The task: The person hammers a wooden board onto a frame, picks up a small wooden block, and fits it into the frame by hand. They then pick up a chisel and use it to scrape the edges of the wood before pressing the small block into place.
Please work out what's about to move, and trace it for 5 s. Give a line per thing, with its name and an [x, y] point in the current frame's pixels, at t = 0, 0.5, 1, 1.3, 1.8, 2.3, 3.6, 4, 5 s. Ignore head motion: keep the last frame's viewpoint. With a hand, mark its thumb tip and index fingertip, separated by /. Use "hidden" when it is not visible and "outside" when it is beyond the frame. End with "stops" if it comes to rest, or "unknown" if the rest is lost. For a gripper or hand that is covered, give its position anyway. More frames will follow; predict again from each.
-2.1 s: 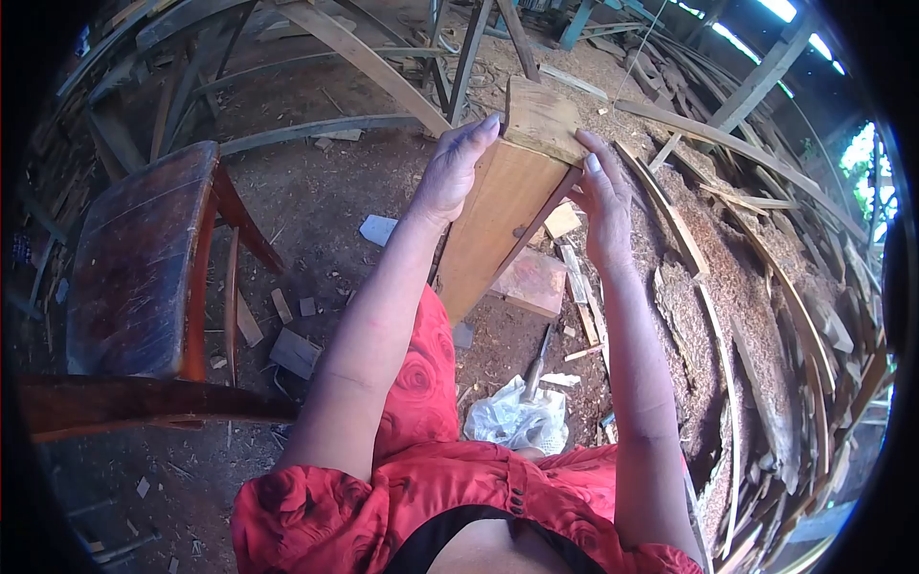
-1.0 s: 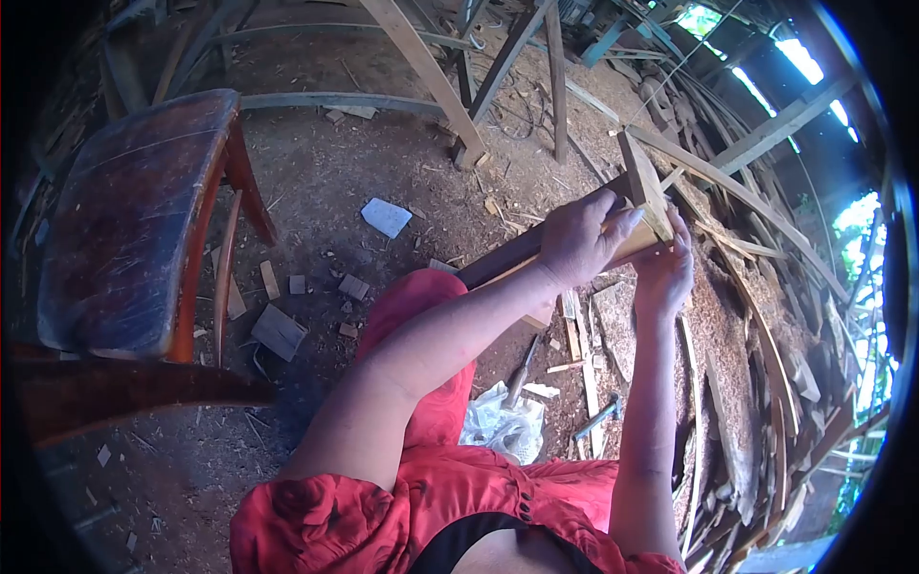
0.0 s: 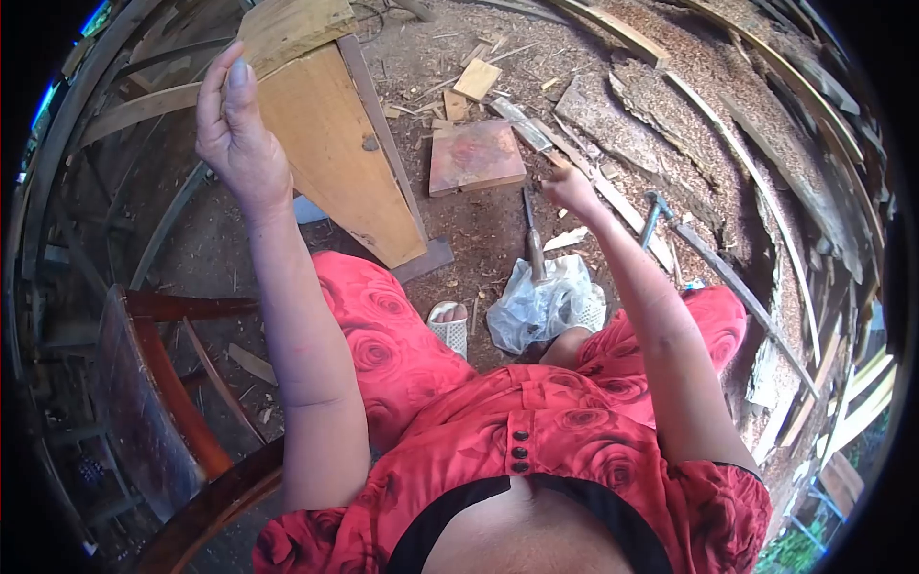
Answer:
long wooden drawer frame: [333, 143] [361, 119] [354, 109] [342, 118] [343, 135] [341, 142] [350, 146] [348, 145] [336, 118]
wooden-handled chisel: [533, 237] [531, 239] [529, 237] [531, 242] [537, 250] [538, 255] stops
left hand: [236, 70]/[242, 47] [234, 64]/[239, 42] [231, 71]/[239, 46] [232, 74]/[235, 50] [233, 74]/[234, 50] [232, 74]/[234, 51] [236, 73]/[239, 53] [212, 77]/[220, 56] outside
right hand: [546, 183]/[549, 188] [529, 262]/[545, 247] [532, 262]/[542, 247] [535, 260]/[542, 248] [542, 279]/[548, 274] [546, 281]/[551, 273] [538, 281]/[535, 270] [538, 277]/[536, 271] [543, 267]/[539, 266]

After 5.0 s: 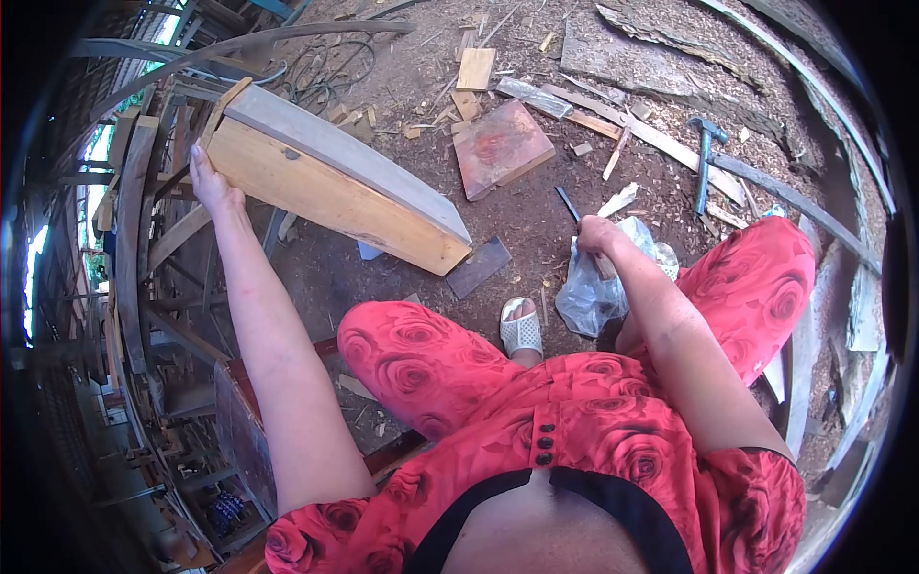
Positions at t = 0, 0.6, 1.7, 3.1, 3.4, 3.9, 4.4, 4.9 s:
long wooden drawer frame: [333, 184] [336, 184] [360, 182] [463, 125] [476, 123] [474, 121] [427, 150] [451, 162]
left hand: [194, 146]/[203, 137] [192, 152]/[201, 145] [228, 115]/[223, 120] [468, 195]/[434, 172] [431, 177]/[422, 199] [447, 180]/[427, 185] [389, 171]/[344, 186] [391, 191]/[363, 204]
right hand: [589, 245]/[588, 243] [588, 239]/[588, 239] [484, 217]/[487, 162] [548, 166]/[522, 132] [524, 208]/[487, 169] [508, 199]/[495, 171] [450, 205]/[455, 166] [456, 209]/[465, 168]

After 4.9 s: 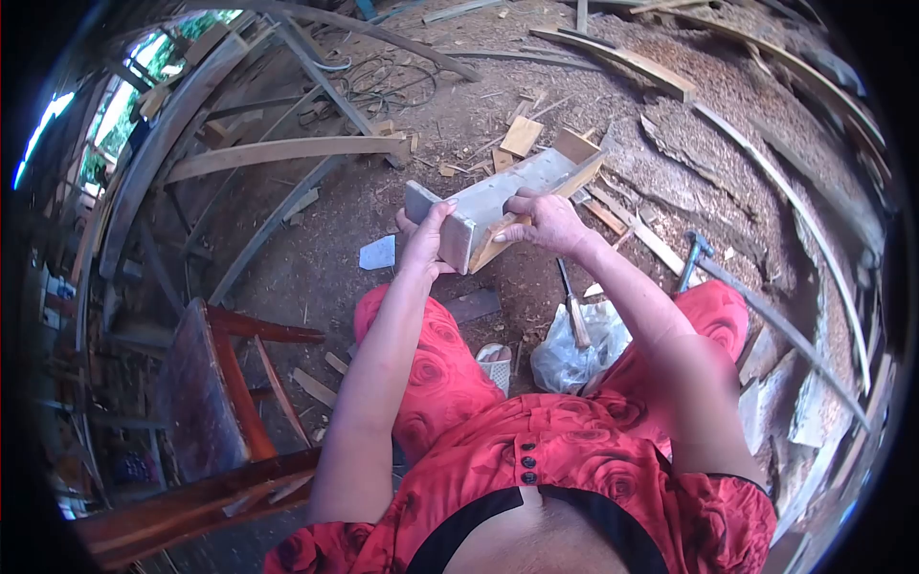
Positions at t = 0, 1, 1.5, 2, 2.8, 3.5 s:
long wooden drawer frame: [505, 201] [533, 199] [529, 200] [528, 203] [512, 206] [505, 203]
left hand: [453, 204]/[410, 209] [463, 225]/[459, 228] [458, 227]/[457, 230] [458, 236]/[457, 236] [454, 246]/[449, 243] [460, 234]/[441, 230]
right hand: [500, 238]/[513, 210] [492, 262]/[503, 232] [493, 261]/[503, 232] [493, 267]/[503, 238] [485, 263]/[499, 234] [473, 251]/[482, 239]

